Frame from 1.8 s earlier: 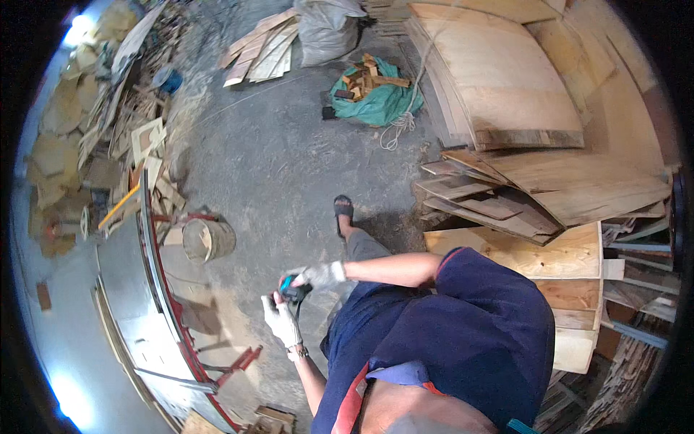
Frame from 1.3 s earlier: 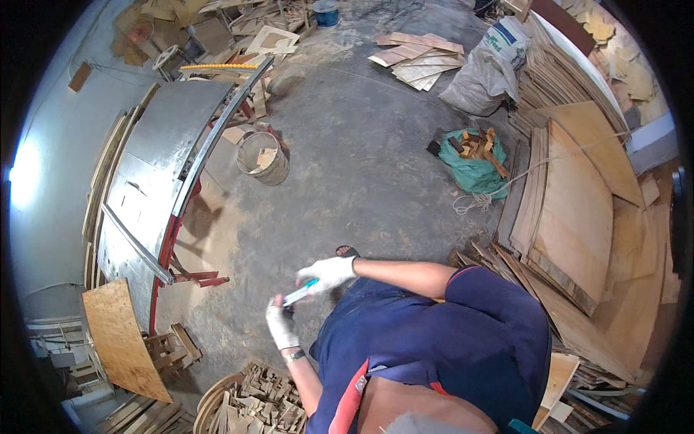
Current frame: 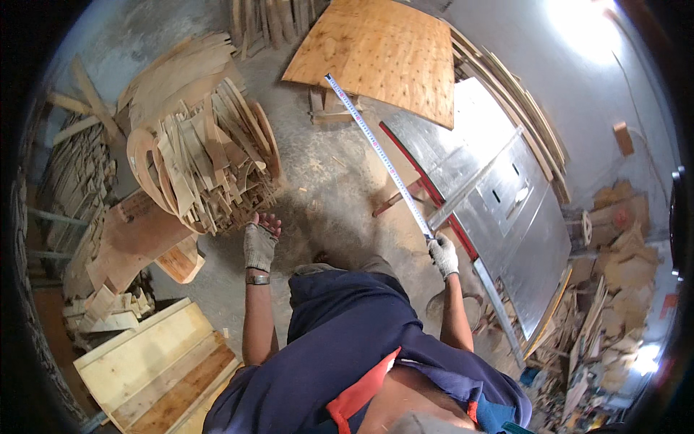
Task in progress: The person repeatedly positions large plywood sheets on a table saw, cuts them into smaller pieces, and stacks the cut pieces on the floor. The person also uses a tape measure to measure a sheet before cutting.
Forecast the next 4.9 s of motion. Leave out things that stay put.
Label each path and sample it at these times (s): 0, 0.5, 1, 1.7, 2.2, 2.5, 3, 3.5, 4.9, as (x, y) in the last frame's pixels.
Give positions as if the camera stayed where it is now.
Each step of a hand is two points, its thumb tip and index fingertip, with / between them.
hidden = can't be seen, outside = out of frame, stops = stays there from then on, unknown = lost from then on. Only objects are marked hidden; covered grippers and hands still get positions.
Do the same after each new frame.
teal and black tape measure: (433, 242) (426, 129) (425, 106) (468, 132) (469, 133) (468, 133) (468, 134) (429, 216) (504, 362)
left hand: (252, 214)/(262, 217) (257, 220)/(264, 222) (296, 184)/(300, 190) (291, 150)/(295, 160) (298, 137)/(299, 149) (298, 142)/(298, 154) (295, 126)/(300, 134) (284, 93)/(298, 96) (493, 347)/(483, 340)
right hand: (430, 241)/(431, 245) (424, 132)/(426, 134) (423, 109)/(424, 110) (466, 141)/(462, 137) (465, 140)/(465, 136) (464, 141)/(465, 136) (466, 142)/(464, 140) (417, 234)/(413, 235) (499, 358)/(496, 357)

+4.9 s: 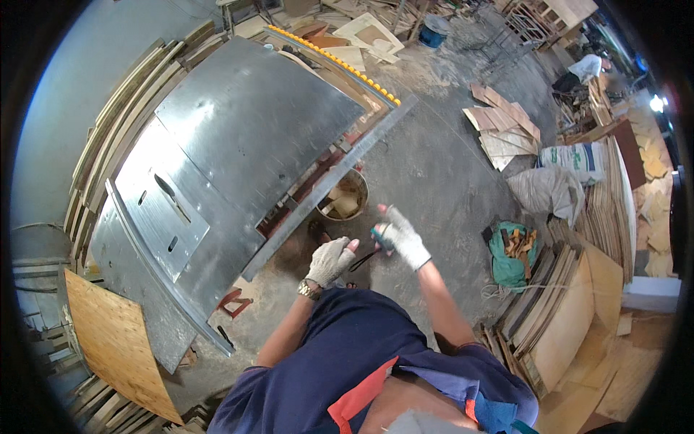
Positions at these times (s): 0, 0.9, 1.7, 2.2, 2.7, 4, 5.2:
teal and black tape measure: (381, 234) (363, 94) stops
long metal saw fence bar: (155, 273) (155, 273) (162, 278) (171, 260) (173, 262) (183, 232) (185, 227)
left hand: (356, 245)/(347, 251) (308, 271)/(304, 269) (196, 305)/(179, 307) (195, 280)/(172, 277) (196, 281)/(171, 278) (210, 244)/(186, 242) (196, 235)/(181, 228)
right hand: (376, 226)/(380, 208) (370, 161)/(369, 166) (373, 303)/(378, 303) (245, 314)/(246, 319) (245, 313)/(251, 313) (254, 313)/(270, 288) (248, 298)/(239, 267)

